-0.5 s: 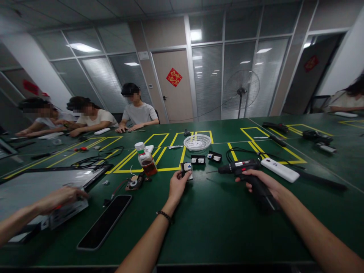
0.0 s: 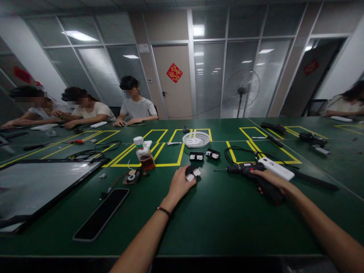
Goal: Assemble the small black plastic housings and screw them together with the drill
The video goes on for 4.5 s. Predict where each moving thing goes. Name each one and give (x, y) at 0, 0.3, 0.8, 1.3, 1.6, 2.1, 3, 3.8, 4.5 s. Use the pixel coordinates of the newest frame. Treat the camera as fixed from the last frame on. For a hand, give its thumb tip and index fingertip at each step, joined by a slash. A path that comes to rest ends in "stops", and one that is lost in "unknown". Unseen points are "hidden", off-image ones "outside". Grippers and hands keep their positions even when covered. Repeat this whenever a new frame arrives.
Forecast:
small black housing with white labels: (192, 174) (191, 174) (189, 169) (180, 164) (182, 164) (183, 165) (188, 166) (190, 166) (190, 169)
left hand: (196, 180)/(191, 166) (193, 183)/(191, 166) (191, 176)/(187, 162) (180, 165)/(183, 165) (182, 166)/(185, 166) (183, 166)/(185, 166) (190, 169)/(190, 167) (191, 170)/(190, 168) (194, 173)/(190, 167)
right hand: (251, 170)/(253, 176) (250, 169)/(258, 175) (229, 175)/(230, 171) (194, 178)/(191, 176) (195, 176)/(195, 176) (196, 174)/(195, 176) (200, 168)/(199, 166) (198, 169)/(199, 166) (197, 170)/(197, 168)

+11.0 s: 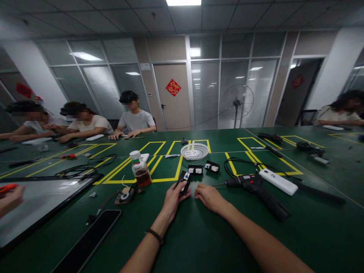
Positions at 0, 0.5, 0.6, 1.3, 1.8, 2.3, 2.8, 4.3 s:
small black housing with white labels: (184, 181) (186, 183) (187, 182) (188, 185) (189, 183) stops
left hand: (186, 183)/(186, 182) (188, 184)/(188, 182) (189, 185)/(189, 183) (190, 187)/(189, 184) (191, 187)/(187, 182) (192, 187)/(190, 184) (193, 187)/(190, 184) (191, 187)/(191, 187)
right hand: (197, 196)/(196, 197) (197, 188)/(197, 190) (198, 184)/(196, 188) (195, 189)/(194, 186) (195, 188)/(196, 187) (196, 188)/(197, 186) (197, 188)/(197, 185) (198, 186)/(197, 184)

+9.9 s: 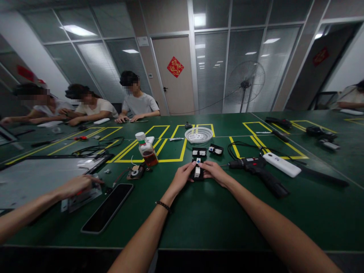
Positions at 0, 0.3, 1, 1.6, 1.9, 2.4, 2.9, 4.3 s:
small black housing with white labels: (198, 168) (198, 169) (196, 170) (197, 169) (196, 170) (185, 156) (186, 151) (183, 155)
left hand: (194, 164)/(198, 164) (195, 164)/(198, 164) (194, 164)/(197, 164) (193, 164)/(198, 166) (197, 166)/(198, 165) (187, 154)/(184, 152) (189, 153)/(185, 150) (175, 162)/(172, 158)
right hand: (201, 164)/(199, 166) (200, 165)/(199, 166) (201, 165)/(198, 167) (201, 165)/(199, 167) (201, 165)/(198, 166) (201, 163)/(197, 167) (198, 168)/(195, 168) (213, 151)/(215, 145)

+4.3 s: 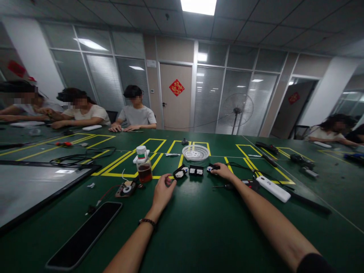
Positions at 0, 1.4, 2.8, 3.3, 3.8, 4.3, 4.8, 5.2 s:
black cordless drill: (254, 187) (254, 187) (253, 178) (247, 194) (244, 199) (242, 208) stops
small black housing with white labels: (213, 168) (205, 198) (187, 187) (191, 190) (193, 188) (191, 190) (188, 189) (187, 187)
left hand: (175, 180)/(172, 175) (209, 202)/(208, 196) (189, 187)/(189, 184) (194, 189)/(190, 185) (195, 189)/(191, 186) (195, 191)/(190, 187) stops
right hand: (212, 171)/(214, 165) (212, 197)/(208, 184) (254, 192)/(251, 185) (249, 200)/(239, 195) (244, 196)/(237, 202) (244, 208)/(235, 208) stops

